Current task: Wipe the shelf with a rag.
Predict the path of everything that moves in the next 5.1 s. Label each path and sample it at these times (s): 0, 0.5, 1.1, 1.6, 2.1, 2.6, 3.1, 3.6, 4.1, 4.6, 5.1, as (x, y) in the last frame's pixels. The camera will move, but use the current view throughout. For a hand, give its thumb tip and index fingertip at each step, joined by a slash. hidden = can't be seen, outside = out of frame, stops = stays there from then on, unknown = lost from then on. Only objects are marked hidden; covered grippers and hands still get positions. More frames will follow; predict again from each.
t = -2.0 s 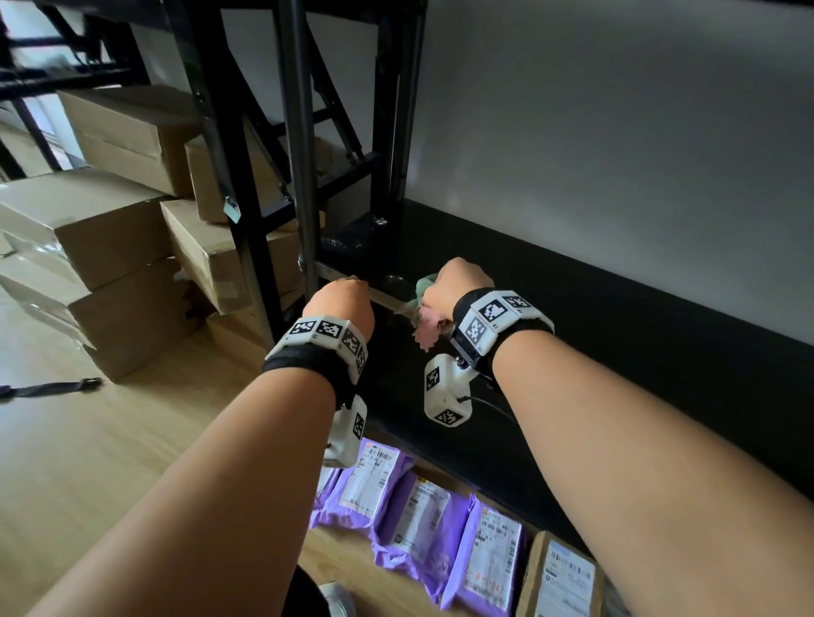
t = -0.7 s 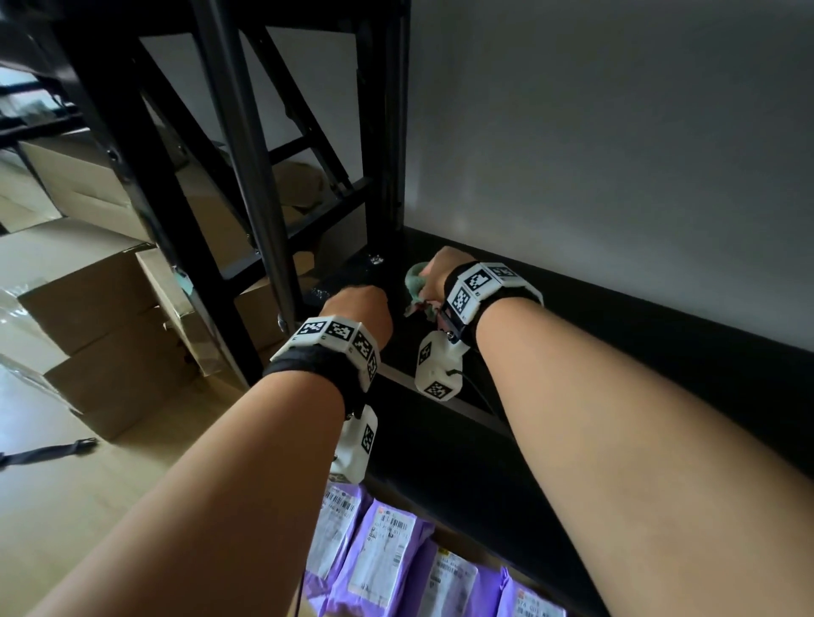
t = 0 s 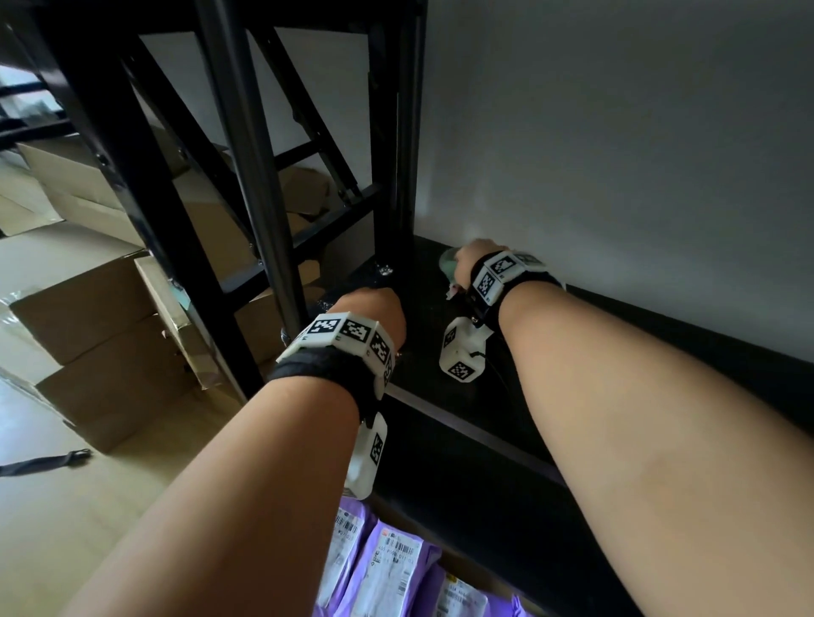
green rag: (419, 282) (414, 272) (381, 262) (379, 293) (408, 291) (362, 286) (346, 314) (344, 294) (324, 308) (350, 359) (449, 312)
left hand: (387, 319)/(381, 316) (390, 322)/(381, 323) (388, 318)/(379, 325) (376, 338)/(389, 322) (303, 382)/(331, 347) (311, 353)/(317, 357) (307, 379)/(332, 351) (294, 374)/(315, 343) (274, 386)/(300, 353) (280, 403)/(308, 360) (340, 384)/(339, 340)

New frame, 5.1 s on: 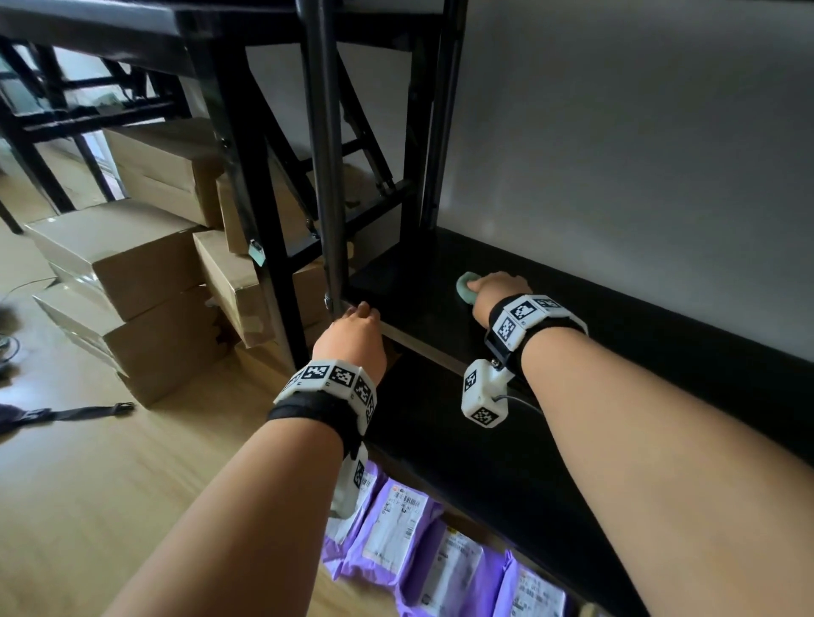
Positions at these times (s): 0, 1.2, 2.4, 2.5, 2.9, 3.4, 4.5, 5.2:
green rag: (467, 288) (475, 306) (350, 313) (336, 309) (348, 315) (427, 360) (500, 393) (731, 510)
left hand: (374, 339)/(373, 305) (385, 352)/(386, 312) (317, 386)/(320, 345) (315, 385)/(316, 345) (311, 391)/(314, 347) (332, 395)/(336, 356) (435, 405)/(439, 347) (607, 505)/(628, 432)
right hand: (480, 294)/(490, 291) (470, 332)/(492, 301) (372, 333)/(361, 311) (357, 319)/(348, 301) (369, 331)/(360, 308) (446, 381)/(436, 348) (535, 426)/(513, 394) (774, 557)/(758, 497)

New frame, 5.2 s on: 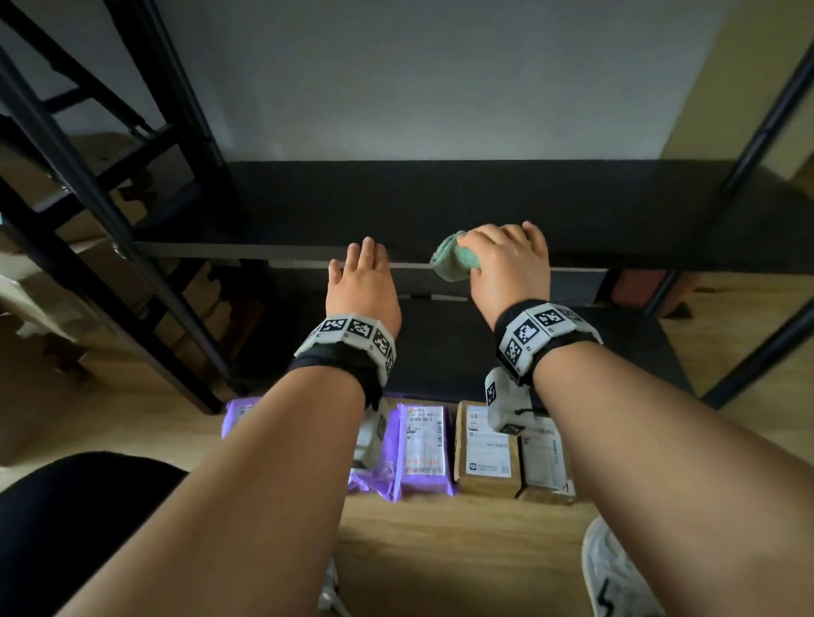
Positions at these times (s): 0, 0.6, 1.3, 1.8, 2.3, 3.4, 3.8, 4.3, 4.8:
green rag: (453, 257) (539, 258) (631, 261) (691, 258) (697, 258) outside (811, 387) (797, 529) (781, 550)
left hand: (377, 291)/(376, 236) (459, 287)/(465, 226) (528, 283)/(538, 220) (576, 275)/(591, 224) (617, 263)/(627, 234) (693, 286)/(708, 268) (734, 364)/(778, 338) (739, 470)/(763, 463) (722, 477)/(745, 466)
right hand: (483, 273)/(463, 240) (568, 275)/(551, 242) (654, 279)/(639, 243) (693, 283)/(690, 239) (700, 284)/(691, 240) outside outside outside outside/(810, 556)

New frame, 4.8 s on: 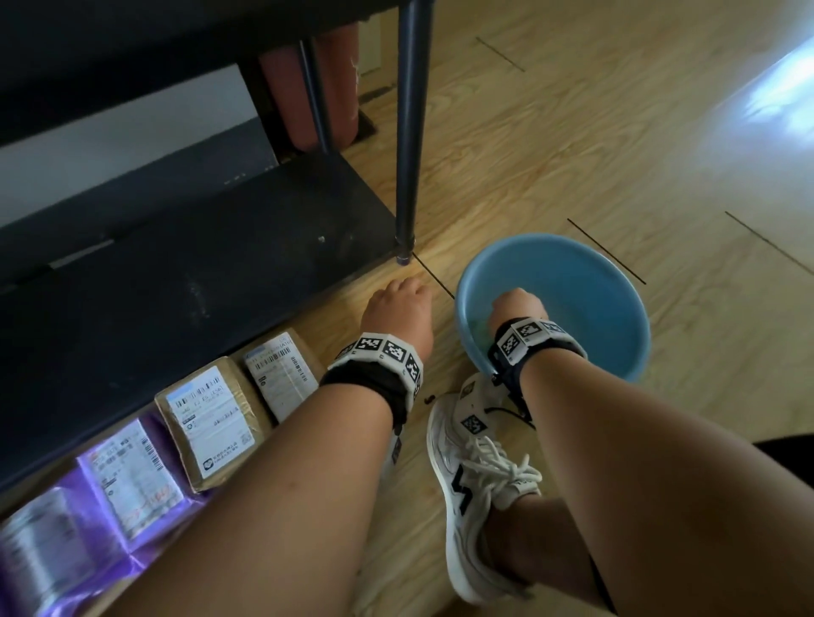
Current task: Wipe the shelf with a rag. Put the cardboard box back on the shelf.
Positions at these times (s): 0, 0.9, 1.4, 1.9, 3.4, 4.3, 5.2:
green rag: (485, 329) (493, 354) (493, 354) (493, 354) hidden hidden hidden
small cardboard box: (282, 375) (282, 375) (282, 375) (302, 377) outside outside outside
left hand: (417, 310)/(432, 282) (243, 405)/(249, 369) (266, 399)/(254, 372) (277, 401)/(280, 400) outside outside (102, 404)/(107, 361)
right hand: (508, 313)/(503, 318) (329, 363)/(324, 356) (314, 372)/(321, 358) (338, 388)/(336, 393) outside outside (231, 307)/(228, 279)

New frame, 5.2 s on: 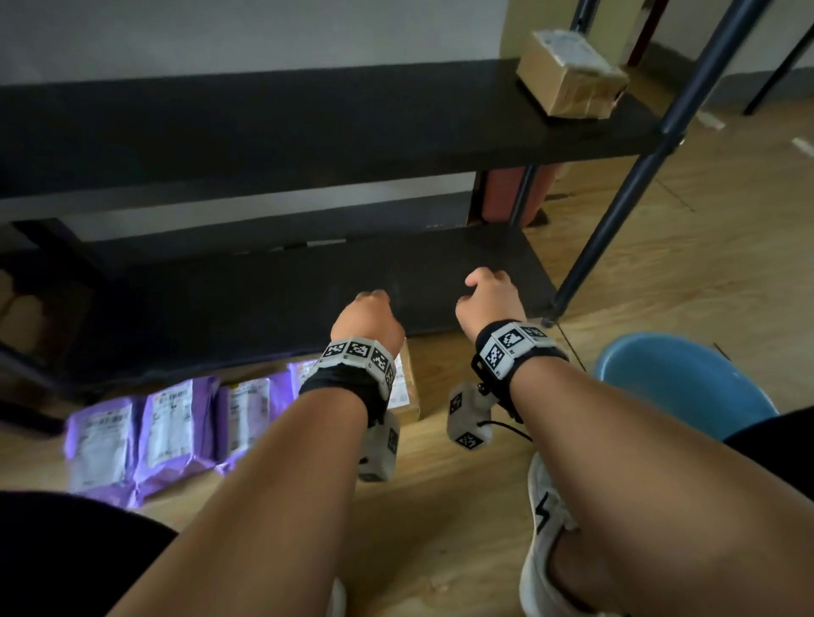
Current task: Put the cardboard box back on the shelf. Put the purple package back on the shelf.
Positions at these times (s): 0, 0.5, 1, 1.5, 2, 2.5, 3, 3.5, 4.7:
larger cardboard box: (402, 382) (402, 382) (383, 373) (401, 349) (452, 289) (536, 131) (484, 25) (470, 51) (477, 62)
left hand: (382, 320)/(383, 300) (354, 386)/(354, 377) (360, 393)/(362, 396) (374, 370)/(376, 359) (407, 308)/(422, 297) (474, 147)/(485, 118) (459, 44)/(484, 4) (453, 43)/(465, 26) (255, 301)/(268, 278)
right hand: (470, 294)/(469, 278) (431, 370)/(426, 352) (407, 387)/(407, 396) (423, 362)/(436, 352) (469, 311)/(494, 292) (566, 143)/(607, 124) (523, 19)/(535, 7) (507, 21)/(519, 20) (341, 243)/(343, 223)

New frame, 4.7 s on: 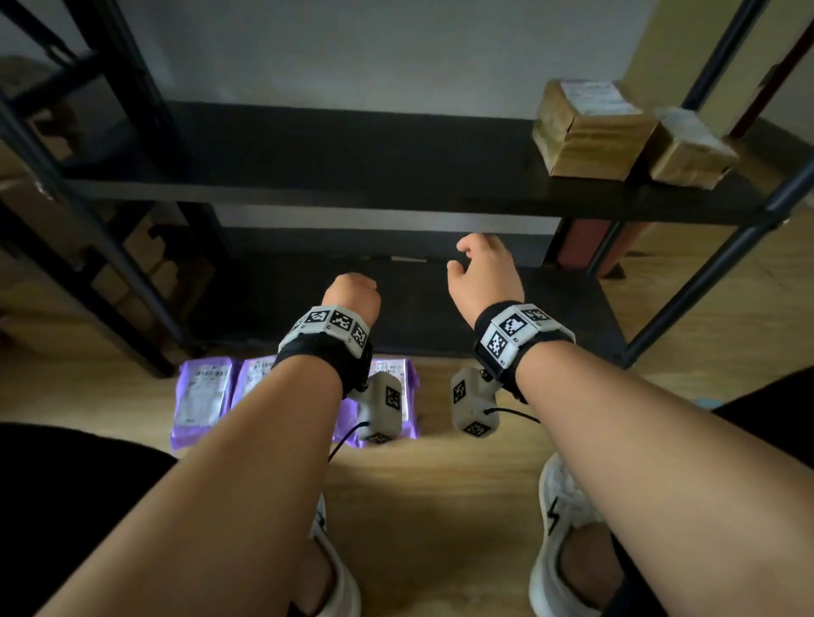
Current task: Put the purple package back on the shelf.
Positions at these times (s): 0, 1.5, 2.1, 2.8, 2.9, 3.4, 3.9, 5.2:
purple package: (394, 394) (390, 368) (422, 286) (496, 96) (497, 89) (490, 111) (494, 115) hidden
purple package: (346, 420) (346, 420) (346, 420) (346, 420) (346, 420) (346, 420) (346, 420) (330, 397)
left hand: (370, 295)/(381, 279) (378, 390)/(377, 398) (404, 314)/(391, 301) (465, 153)/(460, 117) (463, 146)/(462, 124) (450, 150)/(460, 142) (384, 195)/(394, 182) (308, 414)/(297, 416)
right hand: (454, 259)/(458, 244) (394, 389)/(411, 375) (438, 316)/(453, 291) (504, 123)/(507, 118) (510, 114)/(512, 108) (512, 112)/(521, 107) (446, 160)/(443, 164) (357, 413)/(361, 414)

